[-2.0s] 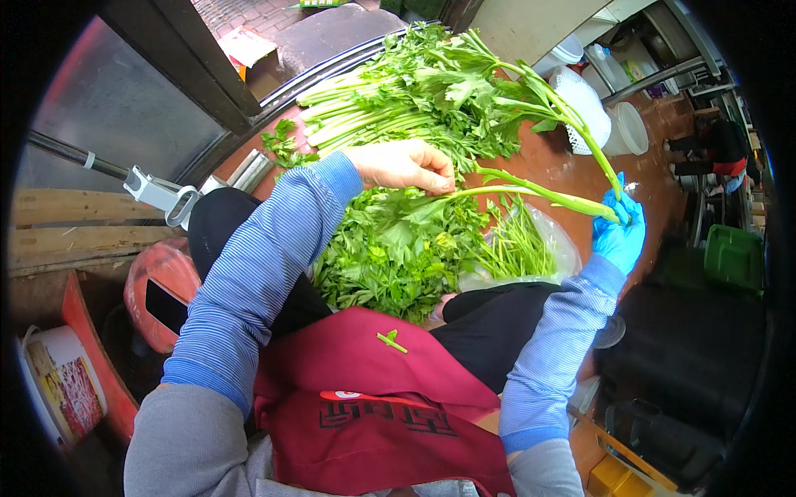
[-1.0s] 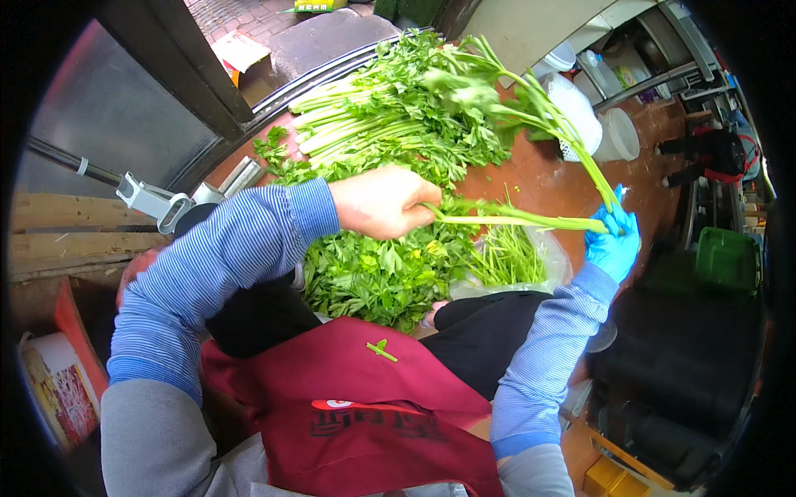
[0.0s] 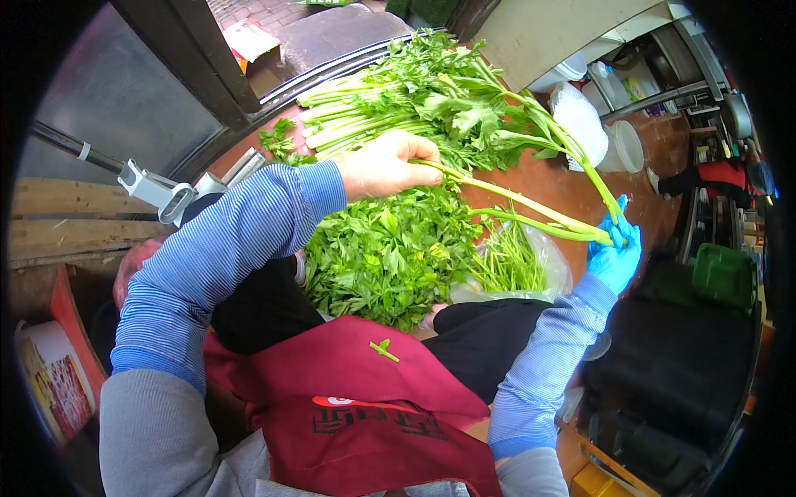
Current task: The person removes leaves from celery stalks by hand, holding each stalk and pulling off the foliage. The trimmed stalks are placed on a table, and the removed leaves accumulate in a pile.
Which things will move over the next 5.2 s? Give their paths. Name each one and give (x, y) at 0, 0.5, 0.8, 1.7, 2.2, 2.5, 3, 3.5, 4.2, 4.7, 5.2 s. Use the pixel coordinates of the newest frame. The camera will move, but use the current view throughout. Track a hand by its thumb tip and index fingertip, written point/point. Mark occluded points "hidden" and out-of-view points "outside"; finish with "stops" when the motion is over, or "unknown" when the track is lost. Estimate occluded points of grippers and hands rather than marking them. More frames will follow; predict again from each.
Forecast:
celery stalk with spreading branches: (572, 224) (570, 229) (570, 229) (569, 228) (565, 234) (547, 226) (533, 205) (562, 236) (541, 201) (517, 200) (543, 219)
left hand: (434, 184)/(432, 183) (427, 189)/(424, 191) (410, 183)/(410, 176) (428, 191)/(423, 188) (419, 138)/(426, 126) (462, 159)/(470, 151) (460, 153)/(453, 146) (370, 200)/(374, 187) (485, 159)/(478, 166) (405, 50)/(408, 55) (421, 103)/(425, 100)
right hand: (639, 224)/(621, 199) (648, 229)/(631, 201) (645, 223)/(627, 196) (647, 229)/(631, 200) (643, 213)/(620, 181) (623, 187)/(589, 157) (618, 185)/(588, 155) (649, 222)/(627, 190) (622, 195)/(596, 167) (609, 175)/(581, 146) (637, 207)/(613, 175)

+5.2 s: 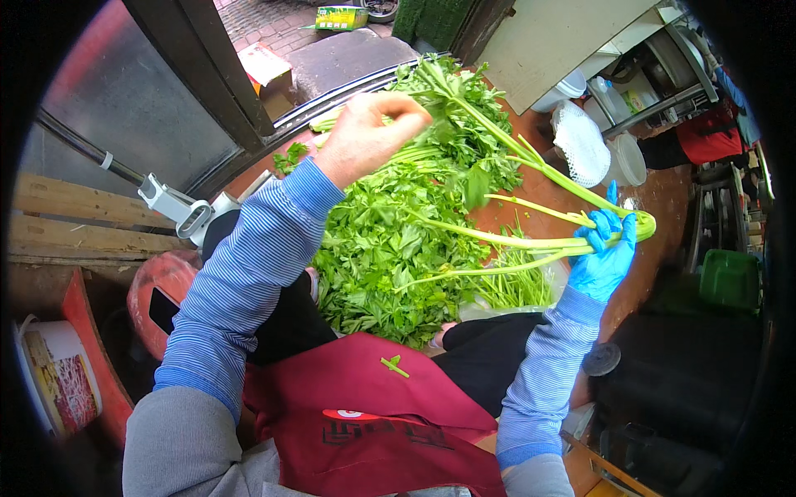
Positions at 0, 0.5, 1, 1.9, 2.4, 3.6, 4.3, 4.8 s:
celery stalk with spreading branches: (545, 234) (541, 225) (544, 239) (545, 247) (582, 263) (559, 247) (567, 245) (568, 224)
left hand: (425, 127)/(428, 124) (476, 199)/(470, 195) (404, 123)/(412, 110) (429, 196)/(426, 188) (363, 147)/(366, 135) (442, 191)/(434, 194) (419, 195)/(423, 166) (487, 292)/(496, 281)
right hand: (634, 216)/(610, 187) (624, 209)/(596, 181) (639, 226)/(613, 194) (638, 230)/(611, 201) (660, 252)/(644, 223) (647, 243)/(634, 242) (647, 244)/(633, 211) (635, 230)/(620, 204)

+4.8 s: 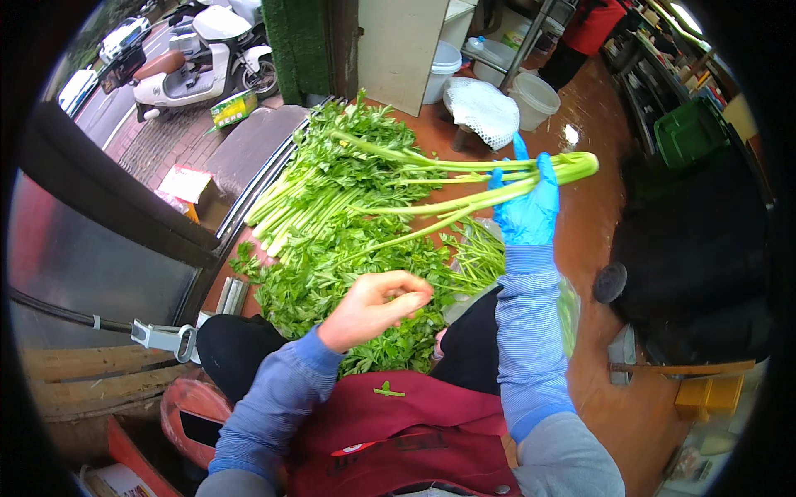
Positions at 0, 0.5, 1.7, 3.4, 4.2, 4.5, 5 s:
celery stalk with spreading branches: (479, 193) (431, 201) (458, 247) hidden hidden hidden hidden
leafy celery stalk with thick base: hidden hidden hidden hidden (329, 73) (321, 34) (391, 125)
clear plastic bag of trimmed celery: (491, 276) (491, 276) (531, 286) (470, 267) stops
left hand: (418, 294)/(426, 281) (373, 187)/(395, 186) (464, 236)/(468, 246) (282, 187)/(279, 182) (279, 77)/(278, 65) (235, 48)/(231, 43) (380, 85)/(363, 84)
right hand: (544, 158)/(517, 145) (453, 175)/(427, 171) (507, 252)/(520, 253) (391, 224)/(393, 236) (472, 147)/(458, 144) (477, 123)/(467, 116) (383, 167)/(426, 91)

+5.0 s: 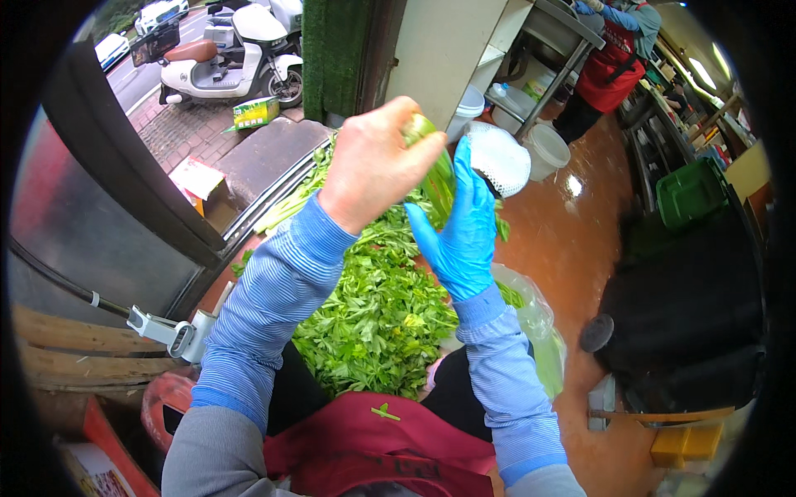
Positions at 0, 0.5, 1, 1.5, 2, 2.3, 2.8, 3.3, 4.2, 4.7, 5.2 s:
leafy celery stalk with thick base: (438, 174) (521, 211) (502, 218) (479, 234) (486, 232) (487, 236) (474, 233) (481, 246) (499, 247) (487, 245) (492, 243)
left hand: (436, 135)/(419, 130) (478, 184)/(478, 161) (477, 215)/(476, 201) (451, 185)/(453, 186) (460, 227)/(467, 217) (459, 235)/(473, 227) (443, 209)/(445, 204) (431, 174)/(434, 166) (478, 247)/(488, 233) (463, 254)/(460, 240) (399, 212)/(397, 207)
right hand: (418, 208)/(472, 147) (573, 191)/(577, 174) (548, 186)/(532, 173) (500, 193)/(488, 179) (524, 192)/(515, 171) (530, 188)/(515, 176) (524, 184)/(508, 176) (561, 191)/(546, 174) (595, 208)/(571, 184) (566, 197)/(542, 179) (592, 199)/(570, 182)

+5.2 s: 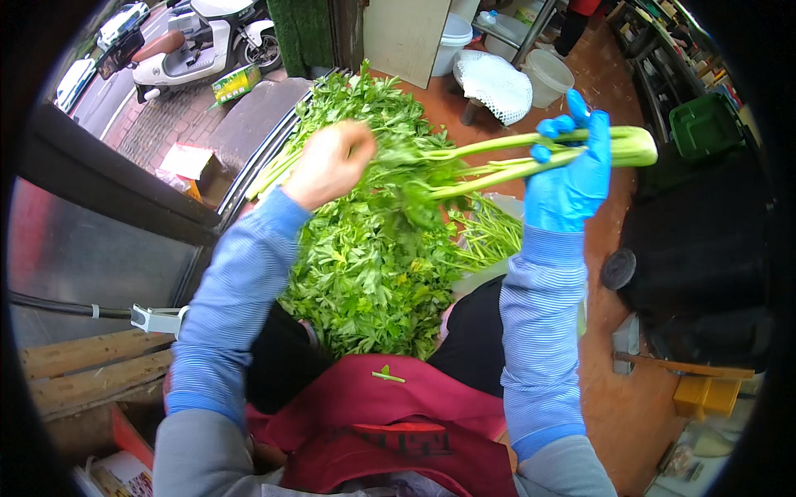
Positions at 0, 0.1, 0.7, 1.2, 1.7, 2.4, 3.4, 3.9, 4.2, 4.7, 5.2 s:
leafy celery stalk with thick base: (485, 171) (495, 172) (430, 179) (428, 176) (425, 187) (432, 175) (451, 194) (431, 188) (450, 184) (428, 182) (464, 185)
left hand: (372, 150)/(370, 145) (342, 205)/(342, 197) (387, 190)/(374, 180) (379, 182)/(382, 167) (303, 186)/(322, 161) (361, 191)/(362, 177) (337, 226)/(338, 208) (389, 203)/(383, 198) (302, 151)/(312, 159) (385, 197)/(383, 187) (286, 181)/(282, 174)
right hand: (600, 114)/(570, 95) (611, 117)/(580, 95) (535, 105)/(505, 94) (461, 113)/(450, 98) (468, 114)/(458, 108) (438, 122)/(421, 127) (502, 116)/(482, 118) (466, 118)/(447, 124) (516, 117)/(497, 118) (483, 115)/(461, 116) (554, 124)/(536, 121)

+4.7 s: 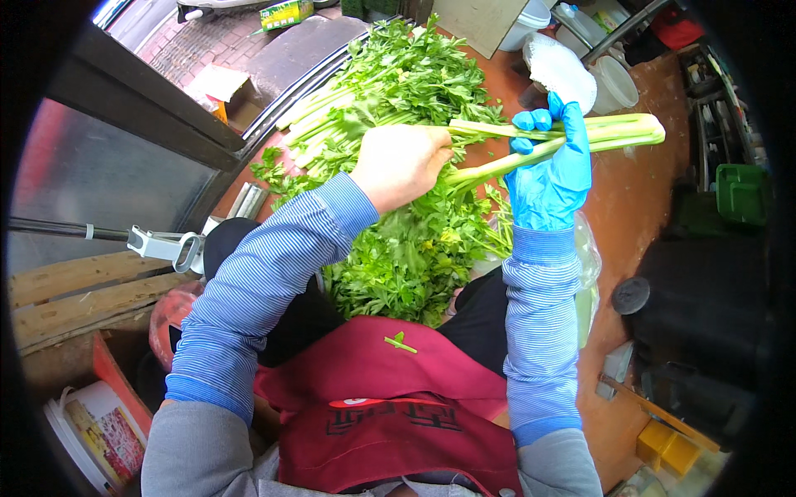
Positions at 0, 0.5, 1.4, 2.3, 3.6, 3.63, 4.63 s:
leafy celery stalk with thick base: (498, 155) (531, 170) (510, 168) (530, 183) (534, 169) (529, 168) (524, 149)
left hand: (445, 157)/(444, 146) (336, 112)/(332, 105) (401, 141)/(399, 132) (358, 135)/(361, 124) (452, 172)/(468, 163) (459, 173)/(473, 164) (461, 163)/(470, 152)
right hand: (576, 107)/(550, 99) (638, 143)/(623, 133) (615, 138)/(598, 120) (634, 151)/(621, 136) (616, 130)/(592, 113) (612, 127)/(587, 110) (601, 129)/(581, 114)

